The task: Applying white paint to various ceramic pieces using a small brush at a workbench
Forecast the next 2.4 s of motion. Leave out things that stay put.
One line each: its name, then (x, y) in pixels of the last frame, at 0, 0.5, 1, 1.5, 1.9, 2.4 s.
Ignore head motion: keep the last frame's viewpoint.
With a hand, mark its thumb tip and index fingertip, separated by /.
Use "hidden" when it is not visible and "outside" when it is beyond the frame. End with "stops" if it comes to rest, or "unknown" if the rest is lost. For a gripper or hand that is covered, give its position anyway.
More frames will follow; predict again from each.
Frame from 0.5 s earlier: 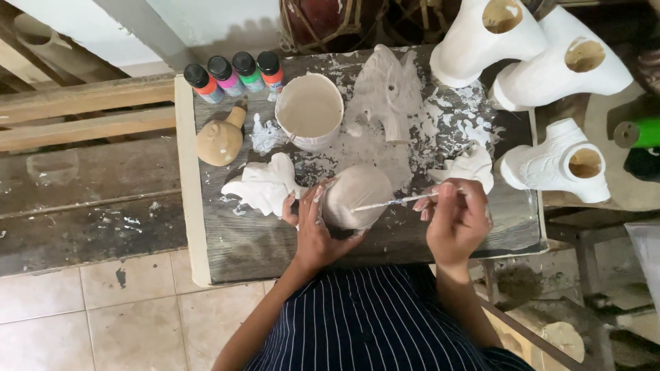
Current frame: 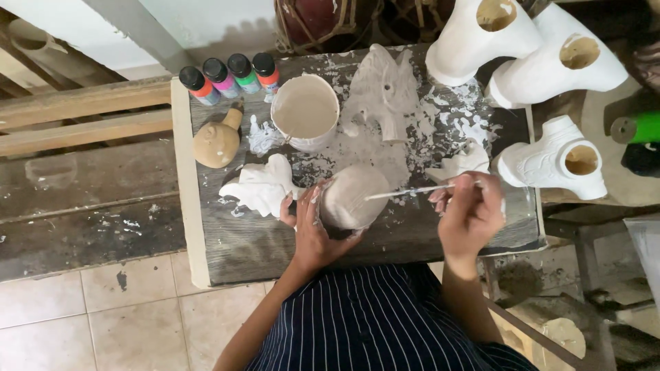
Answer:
small thin paintbrush: (421, 190) (429, 194) (413, 205) (421, 189) (413, 192) (421, 177)
right hand: (472, 177)/(457, 184) (481, 184)/(465, 190) (454, 192)/(441, 199) (480, 175)/(466, 183) (466, 168)/(460, 179) (471, 165)/(457, 172)

